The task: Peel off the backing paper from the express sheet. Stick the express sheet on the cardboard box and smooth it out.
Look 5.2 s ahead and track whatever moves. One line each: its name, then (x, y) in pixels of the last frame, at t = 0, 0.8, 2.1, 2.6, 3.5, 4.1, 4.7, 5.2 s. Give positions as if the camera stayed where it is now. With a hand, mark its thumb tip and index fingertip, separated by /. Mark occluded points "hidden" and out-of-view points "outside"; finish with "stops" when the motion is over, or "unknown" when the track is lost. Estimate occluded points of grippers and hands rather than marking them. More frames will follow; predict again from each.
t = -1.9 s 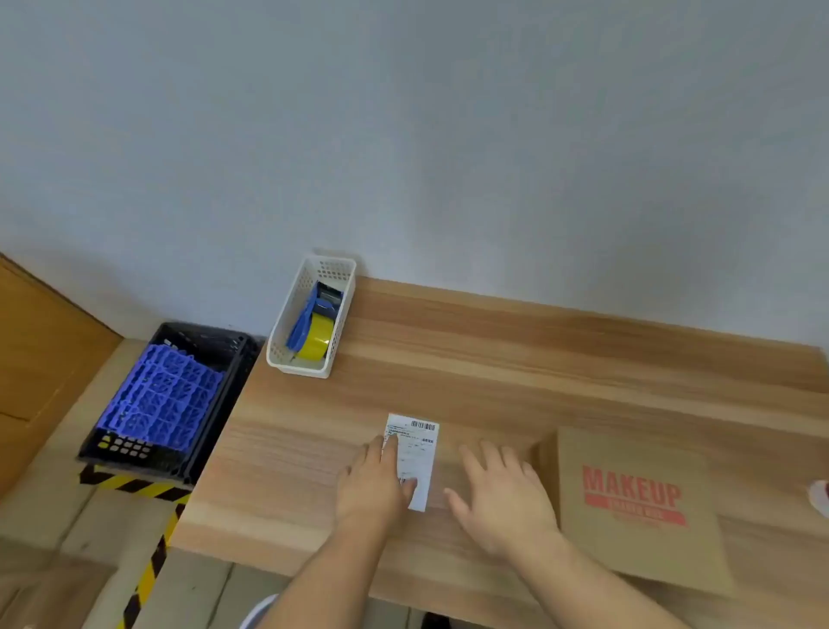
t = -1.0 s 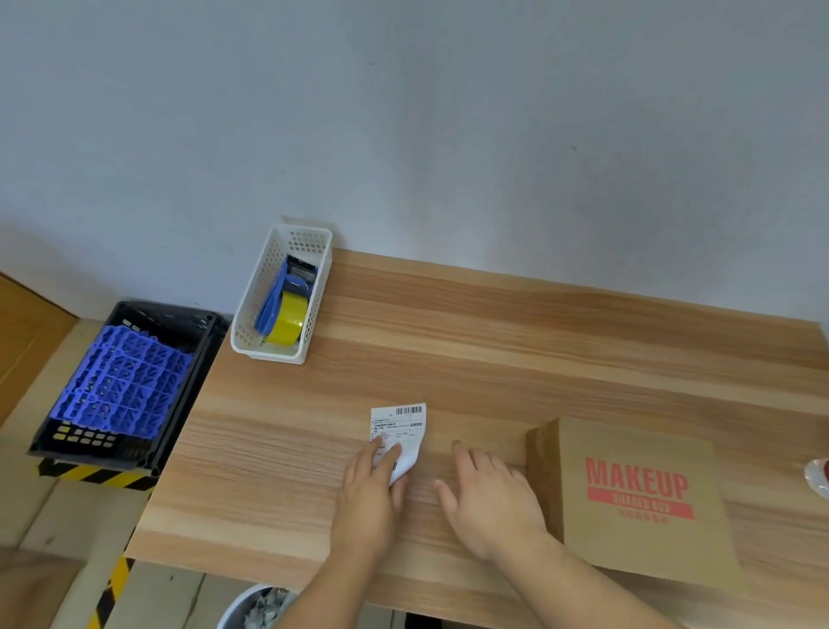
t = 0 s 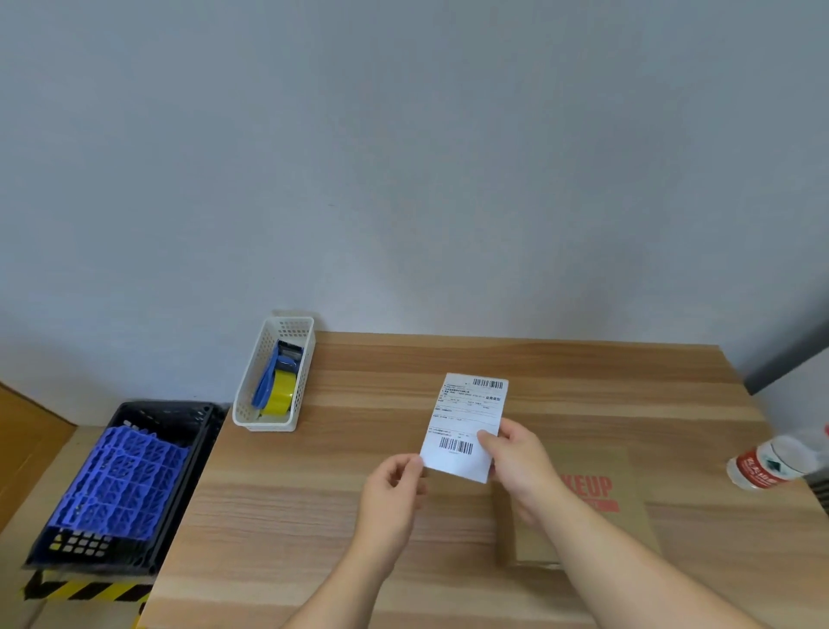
white printed express sheet: (465, 427) (470, 423) (440, 497) (437, 495) (463, 459) (488, 434) (515, 437) (556, 450)
white backing paper: hidden hidden (437, 496) (435, 495) (409, 486) (387, 506) (389, 491) (442, 507)
left hand: (417, 462)/(426, 463) (433, 488)/(434, 488) (434, 465)/(442, 471) (425, 464)/(434, 472) (363, 505)/(370, 518) (328, 542)/(329, 551) (359, 522)/(355, 526) (528, 416)/(530, 436)
right hand: (481, 436)/(468, 424) (476, 459)/(470, 444) (433, 465)/(432, 468) (435, 458)/(430, 465) (497, 419)/(490, 429) (528, 407)/(521, 416) (553, 417)/(545, 425) (583, 438)/(580, 446)

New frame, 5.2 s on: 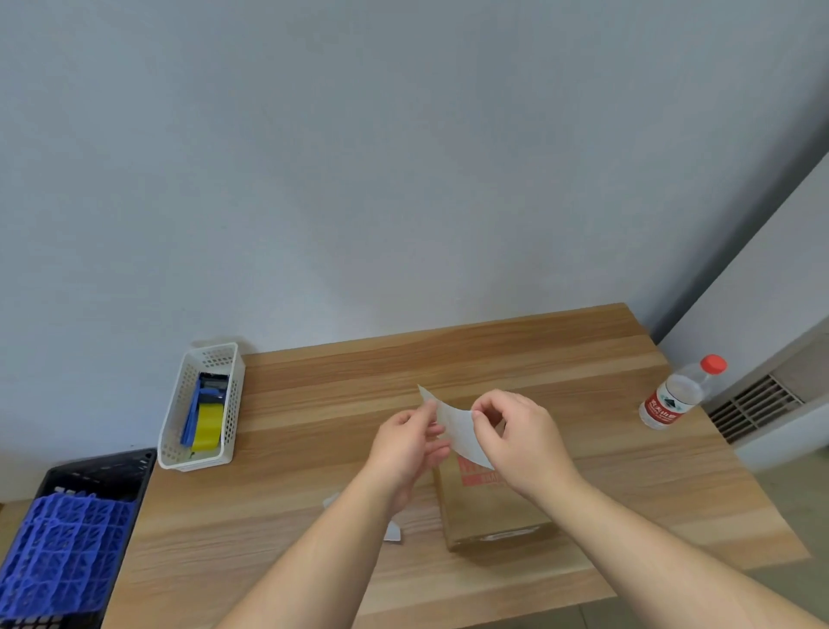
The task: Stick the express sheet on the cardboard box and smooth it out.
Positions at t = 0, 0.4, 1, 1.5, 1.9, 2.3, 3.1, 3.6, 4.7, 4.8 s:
white printed express sheet: (459, 431) (475, 420) (510, 454) (533, 454) (519, 461) (509, 469) (510, 469) (511, 468) stops
left hand: (434, 403)/(441, 421) (458, 433)/(463, 429) (486, 455)/(490, 451) (485, 470)/(482, 454) (469, 483)/(449, 440) (467, 483)/(447, 440) (468, 481)/(447, 440) (469, 480)/(447, 439) (506, 464)/(494, 425) (508, 461)/(498, 424)
right hand: (478, 416)/(475, 424) (490, 469)/(487, 469) (540, 441)/(539, 441) (559, 443)/(561, 446) (544, 448)/(545, 451) (530, 455)/(534, 457) (533, 454)/(535, 458) (534, 449)/(539, 453) (525, 453)/(523, 428) (519, 452)/(510, 426)

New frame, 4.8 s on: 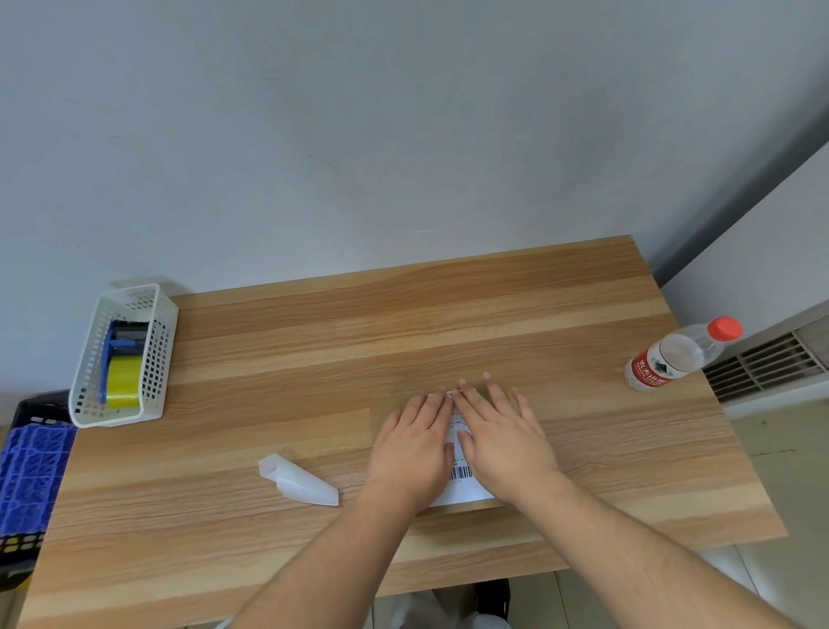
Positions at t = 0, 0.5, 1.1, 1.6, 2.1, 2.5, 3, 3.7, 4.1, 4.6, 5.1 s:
white printed express sheet: (460, 450) (453, 446) (451, 444) (452, 446) (452, 446) (452, 446) (450, 447) (452, 446) (452, 447) (442, 435) (442, 435)
left hand: (449, 439)/(445, 393) (429, 440)/(425, 396) (442, 483)/(448, 442) (436, 501)/(439, 458) (425, 524)/(426, 478) (431, 552)/(447, 503) (428, 479)/(432, 436) (419, 452)/(419, 419) (427, 448)/(434, 411) (402, 480)/(392, 443) (390, 516)/(377, 547)
right hand: (464, 430)/(460, 395) (476, 441)/(471, 401) (481, 483)/(467, 447) (485, 501)/(469, 462) (510, 514)/(492, 472) (511, 537)/(487, 494) (483, 477)/(471, 438) (484, 449)/(477, 417) (481, 442)/(473, 403) (514, 456)/(502, 416) (531, 500)/(506, 443)

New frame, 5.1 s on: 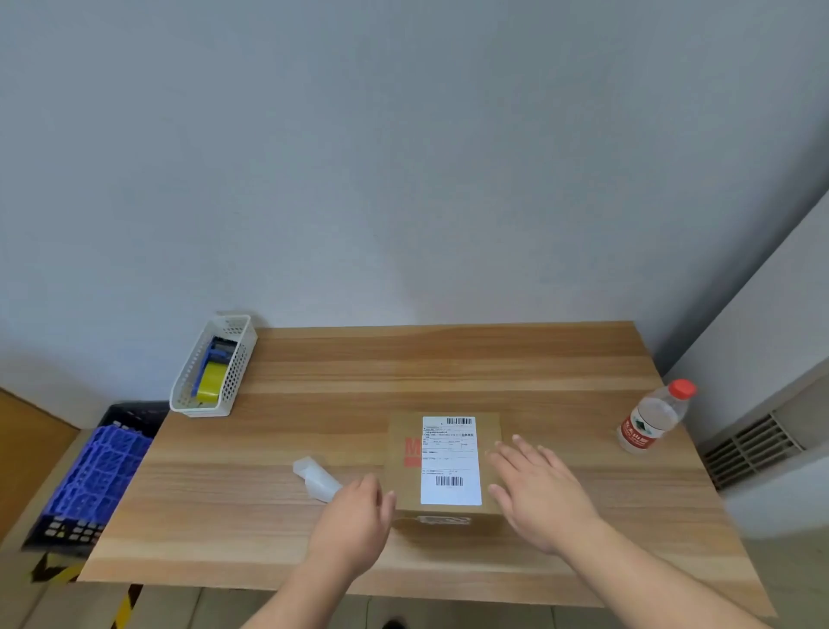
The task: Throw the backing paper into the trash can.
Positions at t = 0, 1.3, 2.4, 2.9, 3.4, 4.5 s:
white backing paper: (316, 480) (300, 480) (217, 535) (143, 595) outside outside
left hand: (390, 487)/(377, 509) (202, 558)/(194, 545) (216, 558)/(202, 524) (136, 609)/(130, 608) outside outside
right hand: (496, 483)/(487, 450) (301, 493)/(306, 473) (234, 543)/(226, 535) (129, 615)/(119, 598) outside outside

